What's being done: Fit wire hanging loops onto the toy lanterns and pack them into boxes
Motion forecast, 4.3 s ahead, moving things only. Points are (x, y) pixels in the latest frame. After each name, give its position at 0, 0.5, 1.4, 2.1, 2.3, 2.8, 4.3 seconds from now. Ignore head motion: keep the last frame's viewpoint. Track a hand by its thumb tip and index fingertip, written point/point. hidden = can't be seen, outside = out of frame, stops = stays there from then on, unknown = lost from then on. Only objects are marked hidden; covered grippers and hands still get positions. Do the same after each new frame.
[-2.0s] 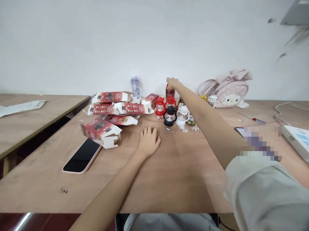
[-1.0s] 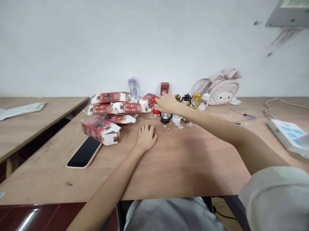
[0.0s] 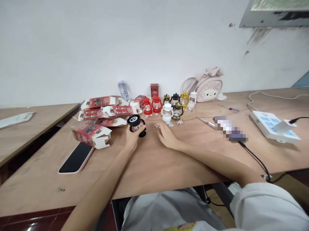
black toy lantern: (137, 126) (135, 124) (145, 129) (150, 134) (151, 135) (150, 132) (152, 134)
left hand: (145, 126)/(140, 122) (144, 125)/(137, 121) (151, 133)/(147, 122) (150, 135)/(153, 129) (149, 137)/(155, 130) (149, 135)/(151, 127) (152, 135)/(155, 129)
right hand: (158, 133)/(154, 127) (159, 133)/(151, 131) (159, 130)/(156, 128) (157, 134)/(155, 135) (157, 134)/(156, 135) (160, 128)/(158, 128) (157, 133)/(157, 135)

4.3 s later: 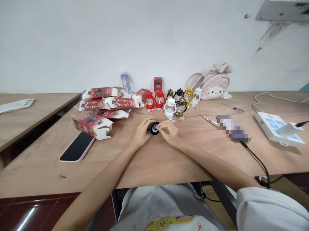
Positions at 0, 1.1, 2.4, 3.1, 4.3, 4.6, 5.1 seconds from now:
right hand: (159, 128)/(159, 130) (162, 127)/(160, 123) (162, 128)/(159, 126) (162, 124)/(158, 118) (159, 128)/(155, 127) stops

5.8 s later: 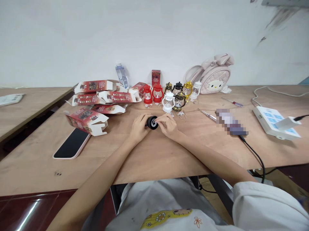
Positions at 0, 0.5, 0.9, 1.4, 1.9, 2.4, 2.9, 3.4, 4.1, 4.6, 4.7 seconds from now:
black toy lantern: (152, 123) (151, 122) (150, 121) (146, 117) (145, 117) (128, 110) (144, 116) (143, 116) (145, 117) stops
left hand: (149, 125)/(154, 118) (149, 126)/(153, 118) (149, 125)/(151, 117) (149, 120)/(146, 113) (149, 120)/(144, 113) (136, 111)/(124, 106) (146, 120)/(142, 114) (146, 120)/(142, 115) (147, 121)/(144, 116) stops
right hand: (158, 122)/(156, 122) (158, 123)/(155, 123) (156, 125)/(153, 124) (161, 123)/(157, 121) (160, 123)/(158, 124) (176, 110)/(173, 109) (168, 115)/(168, 112) (170, 113)/(169, 112) (171, 113)/(170, 113) (160, 118)/(156, 113) (159, 119)/(155, 117)

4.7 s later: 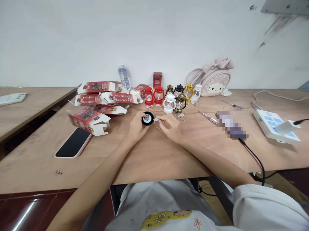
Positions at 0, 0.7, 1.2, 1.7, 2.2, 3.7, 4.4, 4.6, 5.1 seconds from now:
black toy lantern: (147, 119) (151, 121) (152, 123) stops
left hand: (149, 122)/(147, 117) (152, 125)/(151, 116) (154, 126)/(155, 118) (154, 126)/(154, 118) (153, 126)/(154, 118) (155, 127)/(153, 124) (154, 127)/(152, 125) (153, 126)/(151, 125) (149, 126)/(155, 116)
right hand: (161, 120)/(156, 118) (159, 123)/(157, 124) (160, 126)/(155, 127) (156, 127)/(154, 127) (156, 128)/(153, 128) (150, 133)/(155, 119) (150, 132)/(154, 119) (150, 131)/(154, 120) (154, 125)/(156, 119)

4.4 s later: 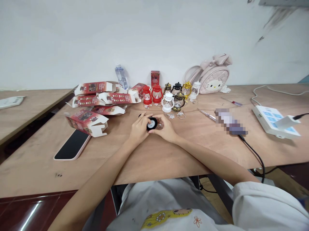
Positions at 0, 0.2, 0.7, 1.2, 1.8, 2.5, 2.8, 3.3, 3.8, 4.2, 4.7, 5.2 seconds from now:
left hand: (153, 127)/(150, 124) (151, 125)/(150, 125) (147, 125)/(153, 116) (142, 126)/(149, 115) stops
right hand: (148, 132)/(152, 119) (148, 131)/(152, 119) (153, 124)/(154, 118) (162, 125)/(157, 123) (163, 124)/(158, 127) (165, 122)/(159, 121) (164, 123)/(159, 122) (162, 124)/(159, 121) (164, 124)/(158, 120) (163, 124)/(159, 123) (161, 125)/(161, 125) (163, 124)/(162, 125)

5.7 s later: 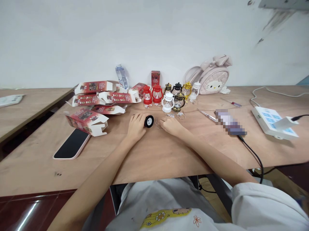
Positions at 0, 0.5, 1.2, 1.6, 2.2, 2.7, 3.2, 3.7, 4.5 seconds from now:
left hand: (142, 126)/(150, 116) (143, 126)/(149, 116) (143, 125)/(149, 117) (143, 126)/(150, 117) (144, 126)/(150, 117) (146, 127)/(153, 119) (146, 126)/(153, 118) (146, 127)/(153, 118) (148, 124)/(155, 118)

